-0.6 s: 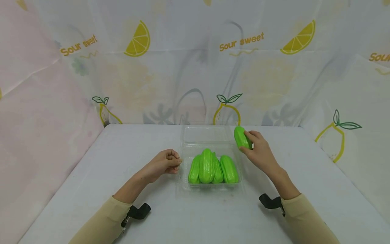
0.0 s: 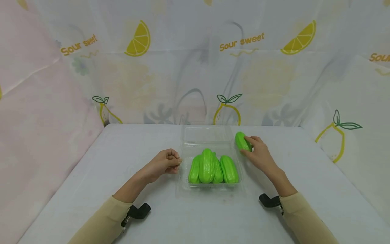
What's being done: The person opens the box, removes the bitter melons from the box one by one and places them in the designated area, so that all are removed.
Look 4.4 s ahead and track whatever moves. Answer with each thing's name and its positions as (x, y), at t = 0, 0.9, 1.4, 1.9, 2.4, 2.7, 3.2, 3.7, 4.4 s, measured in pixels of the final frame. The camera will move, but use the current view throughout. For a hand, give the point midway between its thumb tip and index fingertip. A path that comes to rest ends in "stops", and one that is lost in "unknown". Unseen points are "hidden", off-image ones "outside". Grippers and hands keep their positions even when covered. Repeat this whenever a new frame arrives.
right hand: (241, 143) (240, 146) (241, 147) (244, 144) (238, 141) (228, 144) (212, 157) (203, 165) (200, 171)

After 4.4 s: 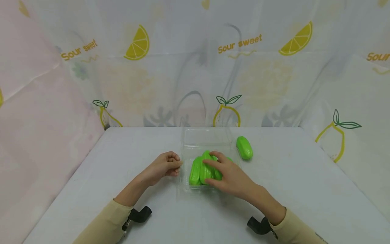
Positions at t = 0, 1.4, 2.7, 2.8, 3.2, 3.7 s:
green bitter melon: (207, 167) (211, 164) (234, 142) (236, 142) (245, 139) (251, 140)
right hand: (200, 173) (205, 168) (229, 146) (232, 145) (241, 141) (248, 142)

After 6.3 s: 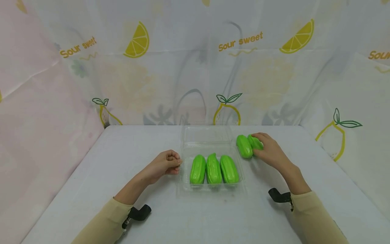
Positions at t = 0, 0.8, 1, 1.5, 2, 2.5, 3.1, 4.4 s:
right hand: (251, 143) (231, 150) (226, 157) (221, 165) (219, 169) (218, 171) (220, 169) (221, 165)

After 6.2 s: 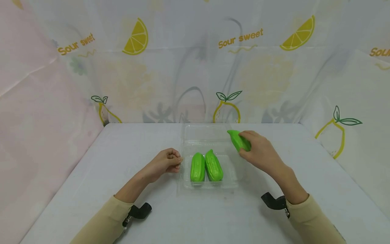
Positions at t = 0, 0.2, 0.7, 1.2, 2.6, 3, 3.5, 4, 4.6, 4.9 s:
green bitter melon: (239, 141) (243, 139) (254, 135) (262, 135) (268, 141) stops
right hand: (238, 142) (242, 139) (254, 134) (262, 133) (268, 139) (265, 140) (264, 140) (264, 138) (258, 135) (253, 135)

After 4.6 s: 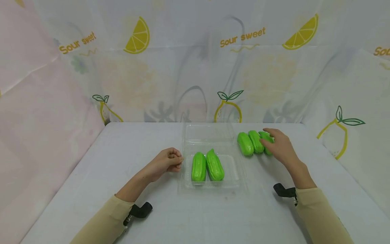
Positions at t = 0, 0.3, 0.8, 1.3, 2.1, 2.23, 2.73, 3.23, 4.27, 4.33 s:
right hand: (260, 135) (255, 135) (244, 137) (232, 144) (218, 156) (216, 158) (209, 163) (209, 166) (213, 166) (213, 165)

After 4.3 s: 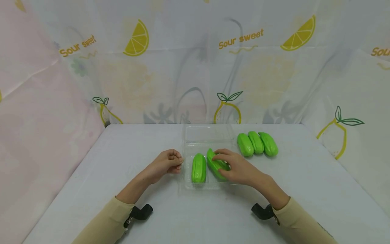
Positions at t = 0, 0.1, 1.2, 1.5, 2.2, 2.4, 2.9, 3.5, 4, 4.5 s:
green bitter melon: (218, 165) (218, 165) (228, 149) (230, 147) (240, 139) (243, 137) (252, 133) (262, 131) (271, 130) (279, 132)
right hand: (212, 167) (213, 166) (225, 152) (227, 150) (237, 142) (241, 140) (250, 136) (260, 134) (269, 132) (277, 133)

